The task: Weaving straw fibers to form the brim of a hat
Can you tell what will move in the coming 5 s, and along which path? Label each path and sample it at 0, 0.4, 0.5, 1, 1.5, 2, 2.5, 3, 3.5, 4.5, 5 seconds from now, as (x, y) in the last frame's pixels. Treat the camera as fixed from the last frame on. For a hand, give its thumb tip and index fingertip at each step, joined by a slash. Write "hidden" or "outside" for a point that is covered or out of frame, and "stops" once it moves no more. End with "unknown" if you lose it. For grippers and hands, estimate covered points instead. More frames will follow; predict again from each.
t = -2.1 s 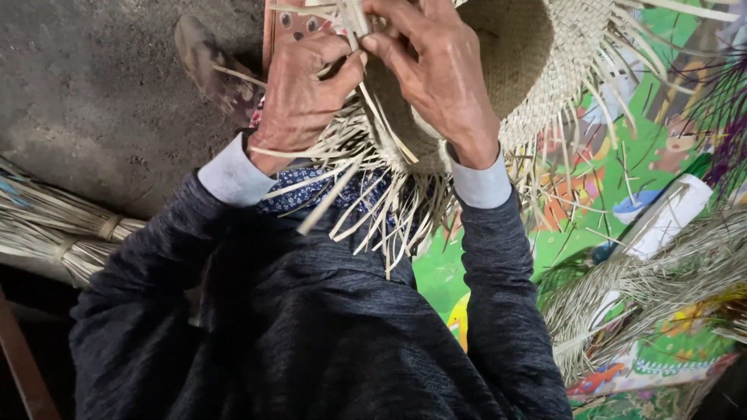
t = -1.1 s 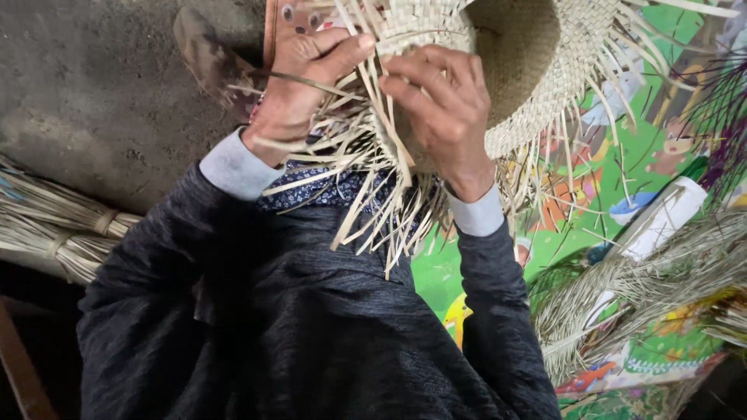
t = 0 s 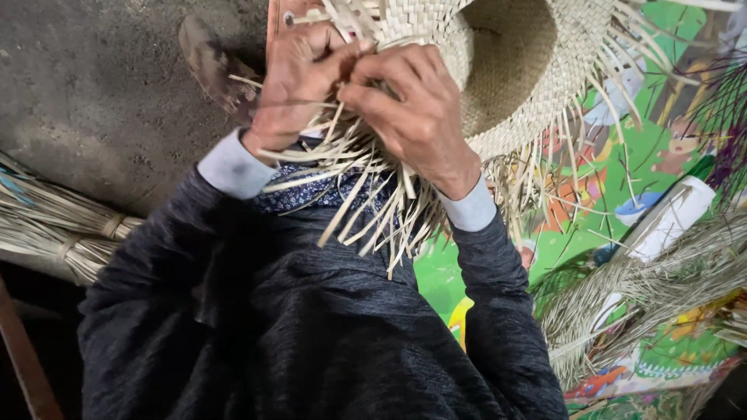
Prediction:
left hand: (364, 43)/(336, 71) (356, 54)/(328, 72) (350, 57)/(340, 81) (343, 63)/(345, 63) (335, 65)/(338, 72) (344, 60)/(329, 80) (349, 57)/(333, 80) (346, 61)/(311, 71) (350, 50)/(354, 74) (357, 51)/(364, 59) (376, 44)/(379, 59)
right hand: (347, 93)/(348, 82) (361, 99)/(376, 82) (358, 102)/(368, 80) (352, 76)/(372, 80) (365, 83)/(371, 85) (362, 47)/(378, 45) (382, 35)/(395, 37) (375, 69)/(349, 36) (358, 45)/(360, 37) (368, 50)/(367, 29) (379, 52)/(380, 47)

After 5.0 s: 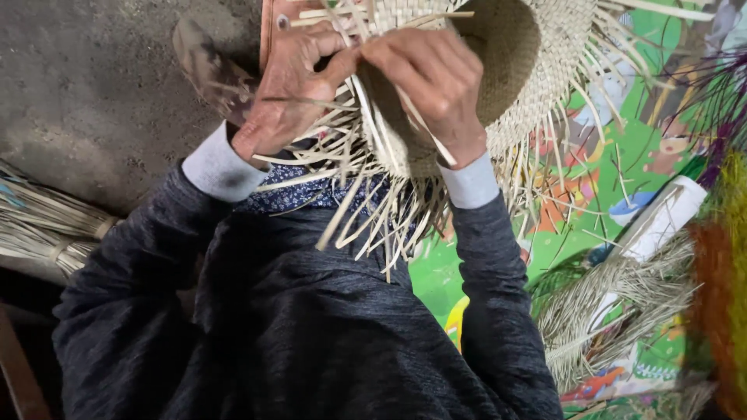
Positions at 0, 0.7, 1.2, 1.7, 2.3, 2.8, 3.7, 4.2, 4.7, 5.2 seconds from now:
partly woven straw hat: (470, 68) (471, 66) (477, 77) (474, 80) (465, 96) (457, 92) (450, 82) stops
left hand: (365, 45)/(368, 60) (357, 55)/(348, 75) (356, 64)/(354, 79) (355, 67)/(323, 92) (361, 78)/(360, 76) (364, 76)/(346, 93) (333, 81)/(336, 90) (336, 80)/(337, 95) (342, 81)/(331, 102) (347, 79)/(355, 83)
right hand: (368, 53)/(368, 48) (370, 32)/(383, 29) (362, 58)/(366, 27) (373, 82)/(381, 78) (379, 80)/(362, 54) (370, 94)/(369, 95) (343, 112)/(359, 107) (352, 72)/(356, 66) (376, 56)/(386, 54) (352, 84)/(345, 59)

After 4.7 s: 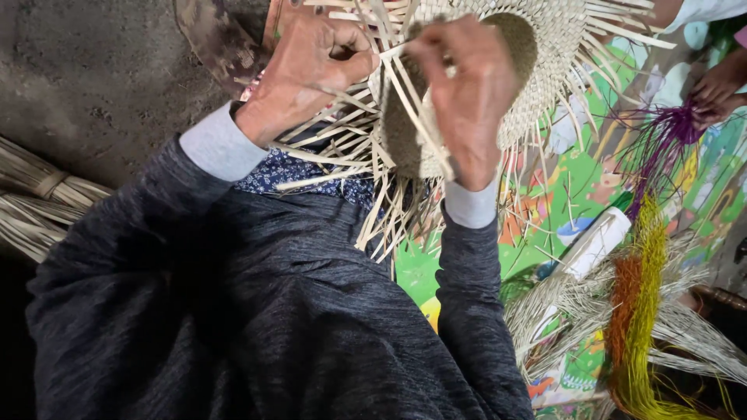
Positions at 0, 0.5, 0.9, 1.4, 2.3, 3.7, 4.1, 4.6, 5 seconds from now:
left hand: (370, 58)/(356, 77) (377, 56)/(382, 63) (366, 57)/(357, 76) (380, 38)/(358, 69) (378, 55)/(372, 71) (384, 58)/(359, 74) (390, 48)/(352, 64) (394, 48)/(399, 49) (396, 55)/(392, 41)
right hand: (413, 37)/(421, 38) (388, 59)/(387, 33) (383, 40)/(390, 31) (398, 74)/(395, 57) (393, 45)/(402, 33) (401, 19)/(411, 19) (408, 121)/(408, 103) (409, 74)/(416, 39) (410, 61)/(407, 51)

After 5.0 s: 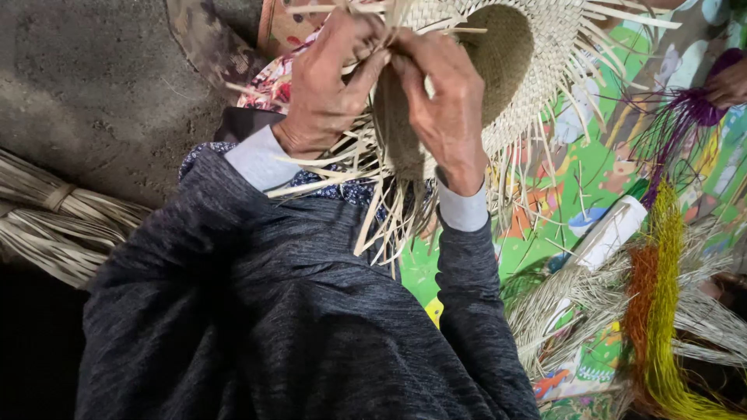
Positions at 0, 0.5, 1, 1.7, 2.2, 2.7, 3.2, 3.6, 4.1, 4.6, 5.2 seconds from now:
left hand: (382, 51)/(377, 37) (381, 22)/(350, 34) (357, 55)/(353, 66) (365, 47)/(356, 62) (364, 46)/(344, 67) (359, 52)/(338, 62) (358, 43)/(348, 64) (364, 42)/(360, 62) (358, 37)/(344, 57) (366, 53)/(347, 77) (370, 50)/(336, 73)
right hand: (398, 57)/(394, 47) (370, 74)/(395, 57) (371, 75)/(380, 78) (376, 39)/(382, 34) (392, 29)/(396, 33) (383, 60)/(381, 26) (376, 52)/(376, 45) (379, 20)/(388, 23) (382, 54)/(387, 43) (393, 22)/(382, 28) (376, 32)/(390, 28)

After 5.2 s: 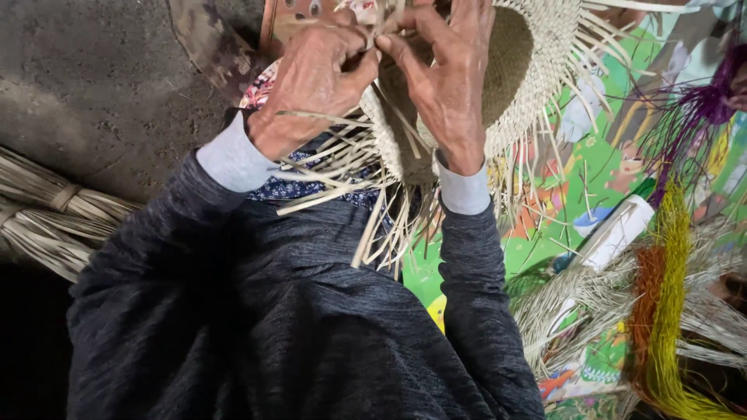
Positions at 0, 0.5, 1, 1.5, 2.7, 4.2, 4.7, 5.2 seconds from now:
left hand: (374, 50)/(340, 73) (384, 41)/(345, 66) (388, 43)/(376, 56) (377, 48)/(370, 38) (348, 51)/(350, 64) (358, 61)/(350, 77) (350, 56)/(343, 77) (373, 47)/(343, 76)
right hand: (380, 32)/(394, 28) (394, 105)/(399, 100) (408, 80)/(403, 61) (401, 54)/(389, 25) (382, 72)/(379, 75) (369, 53)/(377, 59) (369, 47)/(380, 48) (384, 46)/(393, 47)

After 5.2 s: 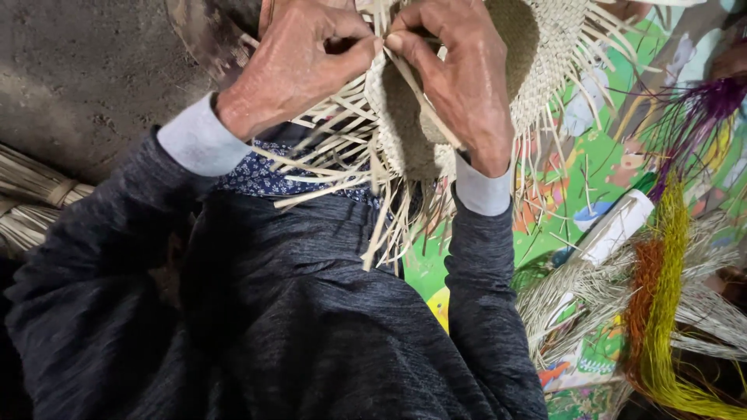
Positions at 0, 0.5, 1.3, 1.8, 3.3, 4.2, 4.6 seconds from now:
left hand: (377, 38)/(346, 68) (357, 37)/(325, 56) (359, 40)/(348, 64) (367, 30)/(350, 51) (379, 26)/(356, 36) (385, 25)/(376, 26) (386, 16)/(360, 24)
right hand: (389, 37)/(399, 38) (403, 52)/(404, 11) (383, 33)/(384, 27) (392, 2)/(393, 2) (408, 25)/(412, 26) (405, 33)/outside (393, 26)/(395, 18)

